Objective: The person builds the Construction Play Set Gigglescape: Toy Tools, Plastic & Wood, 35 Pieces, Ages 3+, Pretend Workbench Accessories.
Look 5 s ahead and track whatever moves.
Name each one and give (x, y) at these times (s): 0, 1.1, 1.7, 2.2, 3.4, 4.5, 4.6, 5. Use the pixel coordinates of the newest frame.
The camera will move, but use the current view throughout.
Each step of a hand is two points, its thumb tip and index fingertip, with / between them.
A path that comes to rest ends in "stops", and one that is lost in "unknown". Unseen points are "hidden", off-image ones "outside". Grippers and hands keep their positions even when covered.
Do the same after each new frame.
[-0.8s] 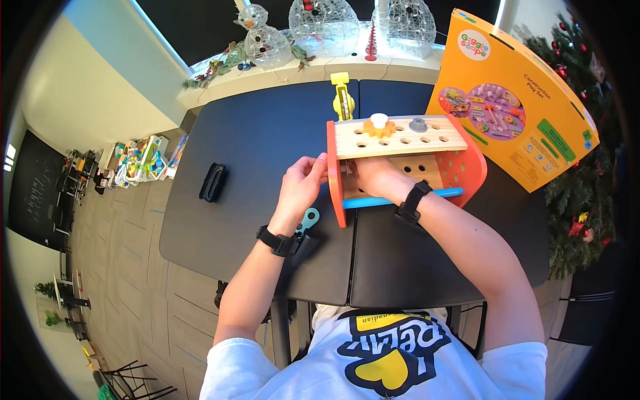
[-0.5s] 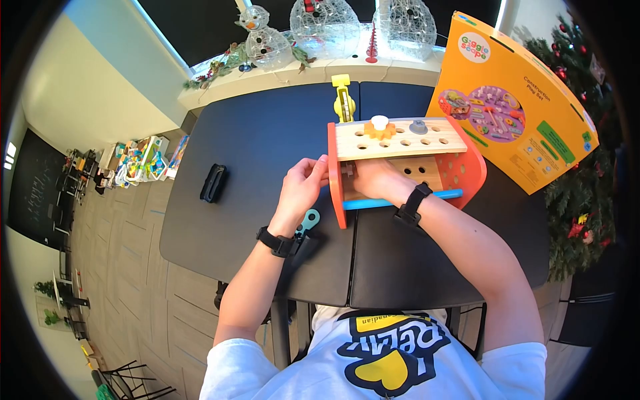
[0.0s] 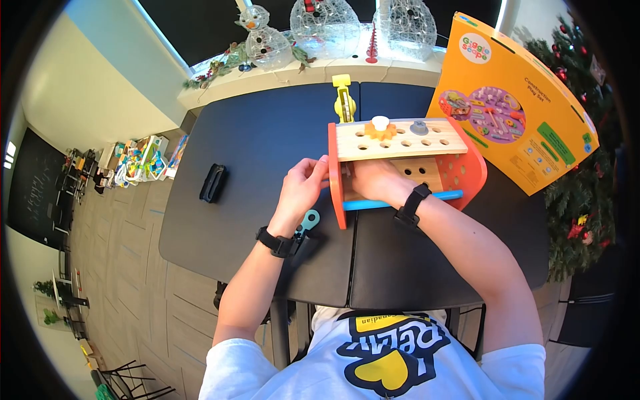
right hand: (351, 178)/(347, 164) (358, 180)/(348, 166) (352, 184)/(350, 173) (353, 178)/(349, 166) (356, 174)/(345, 163) (348, 165)/(349, 158) (349, 171)/(351, 164) (440, 165)/(444, 139)

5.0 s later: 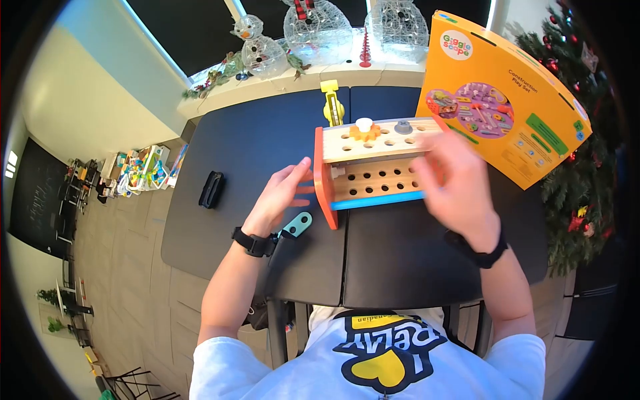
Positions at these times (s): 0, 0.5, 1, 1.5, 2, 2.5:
teal strip with holes: (297, 226) (297, 226) (297, 226) (297, 226) (292, 220) (318, 166)
left hand: (306, 157)/(313, 170) (313, 138)/(328, 152) (319, 188)/(313, 139) (325, 212)/(316, 157) (286, 230)/(290, 211) (311, 181)/(315, 150)
right hand: (418, 161)/(422, 136) (450, 124)/(434, 128) (459, 163)/(446, 121) (447, 181)/(446, 126) (444, 186)/(445, 134) (440, 184)/(440, 133)

